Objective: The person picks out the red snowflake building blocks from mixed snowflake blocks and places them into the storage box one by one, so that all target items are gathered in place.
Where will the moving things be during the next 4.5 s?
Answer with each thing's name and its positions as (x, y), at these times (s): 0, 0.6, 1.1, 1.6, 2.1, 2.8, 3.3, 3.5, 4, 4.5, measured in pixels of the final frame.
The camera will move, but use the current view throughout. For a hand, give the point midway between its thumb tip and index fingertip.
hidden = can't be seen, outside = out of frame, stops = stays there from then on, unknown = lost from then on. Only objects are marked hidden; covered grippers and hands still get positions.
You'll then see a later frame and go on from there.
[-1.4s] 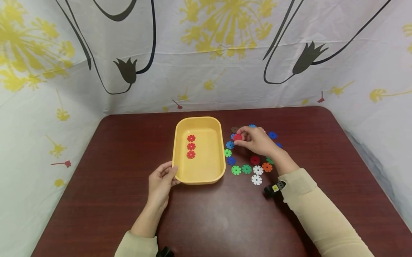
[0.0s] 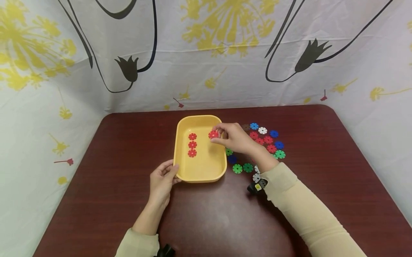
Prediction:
red snowflake block: (214, 135) (203, 139) (194, 146) (189, 153) (191, 160) stops
right hand: (215, 137) (204, 141) (196, 149) (190, 157) (194, 161) (192, 158) (200, 146) (207, 142) (224, 138) (236, 142)

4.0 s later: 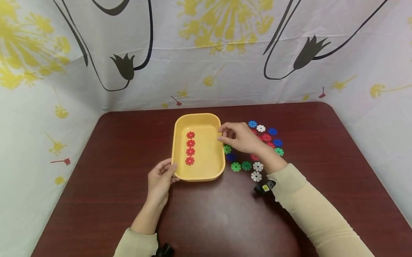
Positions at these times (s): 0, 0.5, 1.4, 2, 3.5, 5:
red snowflake block: (255, 157) (255, 157) (255, 156) (250, 152) (242, 139) (212, 143)
right hand: (222, 137) (235, 140) (255, 153) (253, 154) (244, 142) (213, 145)

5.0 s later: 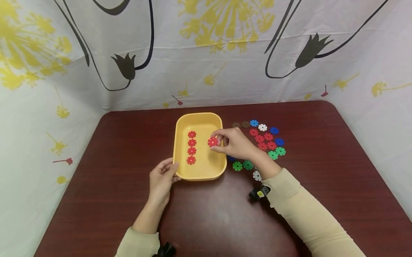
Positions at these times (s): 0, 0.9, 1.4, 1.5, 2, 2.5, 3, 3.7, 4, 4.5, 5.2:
red snowflake block: (213, 142) (197, 153) (192, 165) (193, 167) (192, 169) stops
right hand: (215, 145) (198, 156) (195, 170) (195, 172) (193, 170) (198, 147) (214, 138) (245, 126) (254, 125) (255, 135) (251, 138)

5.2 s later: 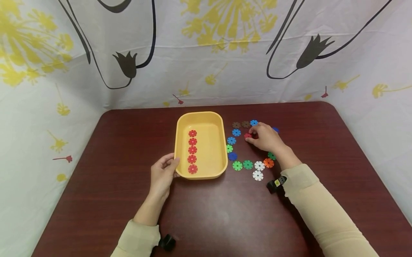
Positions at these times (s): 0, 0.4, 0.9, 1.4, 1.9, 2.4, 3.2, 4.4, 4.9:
red snowflake block: (248, 136) (247, 137) (248, 137) (248, 137) (246, 135) (241, 127) (227, 122) (201, 126) (201, 131)
right hand: (252, 137) (252, 138) (251, 138) (249, 138) (247, 137) (242, 128) (227, 122) (202, 128) (202, 133)

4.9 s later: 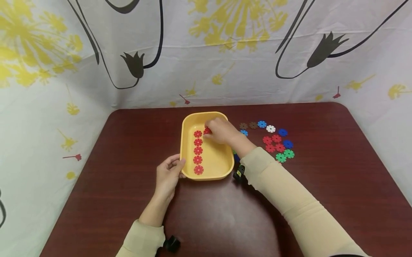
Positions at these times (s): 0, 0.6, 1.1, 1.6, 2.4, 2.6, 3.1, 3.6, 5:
red snowflake block: (267, 140) (267, 140) (267, 140) (267, 140) (267, 140) (267, 140) (259, 140) stops
right hand: (208, 134) (210, 130) (225, 123) (241, 121) (262, 131) (267, 134) (265, 139) (263, 141) (260, 141)

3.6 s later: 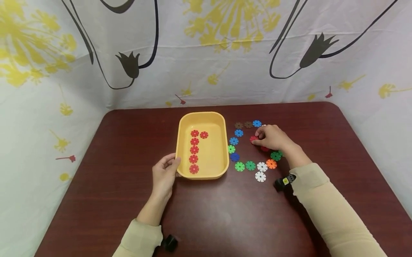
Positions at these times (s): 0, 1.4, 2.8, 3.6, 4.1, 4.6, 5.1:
red snowflake block: (254, 139) (253, 138) (237, 127) (219, 129) (209, 133) (204, 141) (203, 143)
right hand: (258, 140) (255, 140) (238, 130) (221, 130) (209, 136) (206, 143) (204, 140)

